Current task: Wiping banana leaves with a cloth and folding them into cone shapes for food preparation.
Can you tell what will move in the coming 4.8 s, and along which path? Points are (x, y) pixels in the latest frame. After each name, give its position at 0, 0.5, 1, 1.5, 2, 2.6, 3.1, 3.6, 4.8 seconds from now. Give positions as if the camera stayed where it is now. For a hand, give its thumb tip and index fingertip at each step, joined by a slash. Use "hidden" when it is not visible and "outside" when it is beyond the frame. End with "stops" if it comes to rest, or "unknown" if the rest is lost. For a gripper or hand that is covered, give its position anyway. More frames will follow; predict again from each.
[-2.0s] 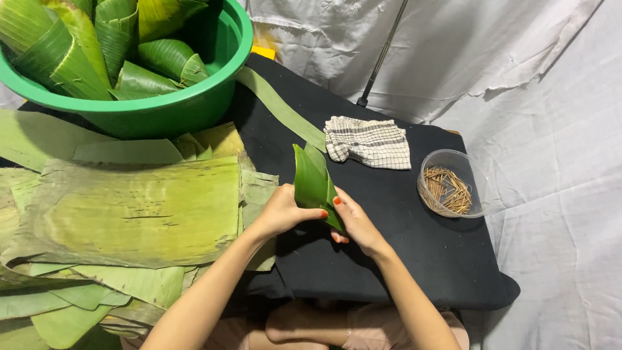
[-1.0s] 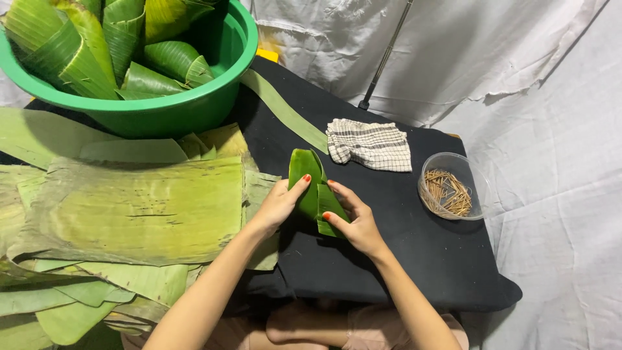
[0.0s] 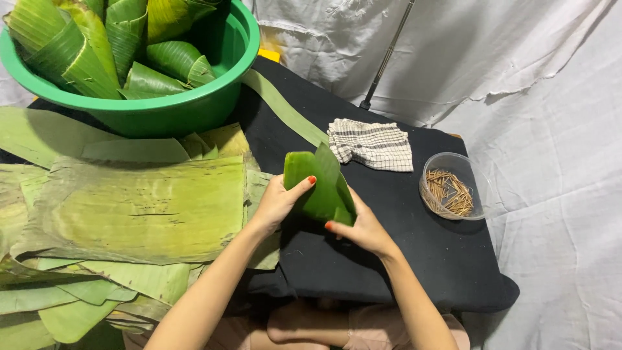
light green banana leaf piece: (321, 187) (361, 178) (354, 183) (353, 186) (352, 185) (350, 189) (342, 193) (332, 201) (282, 239)
left hand: (313, 180)/(314, 181) (288, 177)/(297, 175) (291, 190)/(295, 151) (275, 191)/(292, 162) (278, 190)/(295, 161) (283, 194)/(291, 159) (284, 201)/(287, 162) (290, 210)/(289, 180) (72, 201)/(56, 171)
right hand: (326, 227)/(335, 180) (386, 184)/(391, 180) (394, 186)/(393, 181) (401, 182)/(402, 174) (400, 182)/(404, 177) (395, 184)/(402, 177) (394, 192)/(407, 171) (382, 202)/(382, 181) (222, 196)/(223, 178)

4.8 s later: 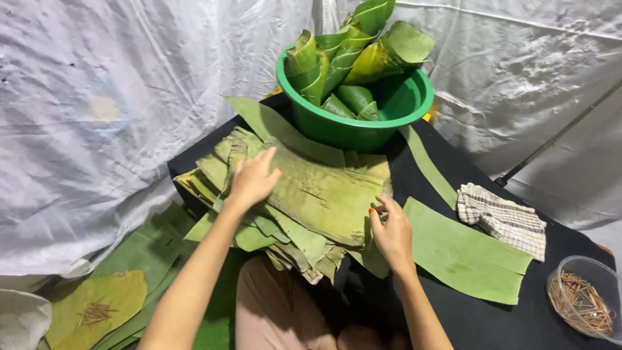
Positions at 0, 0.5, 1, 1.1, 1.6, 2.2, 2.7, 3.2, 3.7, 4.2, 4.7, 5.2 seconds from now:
yellowish brown-streaked banana leaf: (316, 195) (314, 192) (348, 180) (369, 182) (444, 246) (462, 270) (468, 272) stops
white checkered cloth: (502, 219) (502, 219) (502, 219) (502, 219) (502, 219) (515, 228) (591, 210) (469, 265) (466, 262) (495, 277) (512, 287) (504, 281)
left hand: (277, 171)/(274, 149) (268, 181)/(250, 158) (287, 162)/(281, 155) (307, 162)/(301, 156) (387, 218)/(388, 212) (414, 277)/(423, 232) (415, 280)/(423, 231) (414, 282)/(417, 231) stops
right hand: (371, 212)/(375, 198) (363, 218)/(382, 203) (407, 216)/(412, 215) (434, 221)/(439, 219) (505, 284)/(503, 279) (478, 232)/(502, 211) (572, 229)/(598, 218) (432, 257)/(438, 239) (425, 243)/(447, 234) (455, 252)/(480, 251) (474, 265)/(497, 258) (464, 263)/(477, 252)

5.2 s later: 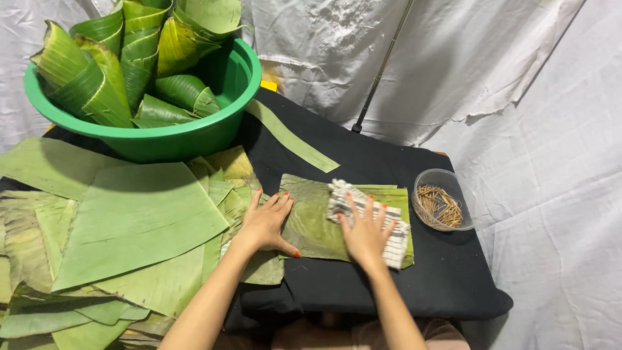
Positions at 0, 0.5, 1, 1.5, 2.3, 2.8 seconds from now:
yellowish brown-streaked banana leaf: (342, 221) (333, 194) (332, 187) (340, 224) (348, 217) (352, 232)
white checkered cloth: (369, 221) (370, 143) (365, 140) (354, 162) (361, 166) (361, 166)
left hand: (301, 257)/(290, 201) (297, 238)/(293, 204) (301, 224)/(308, 223) (300, 234)/(309, 240) (294, 200)/(305, 196) (298, 199)/(307, 181)
right hand: (340, 216)/(349, 199) (367, 149)/(364, 124) (375, 158)/(374, 139) (338, 172)/(338, 149) (417, 250)/(416, 247) (419, 210)/(420, 202)

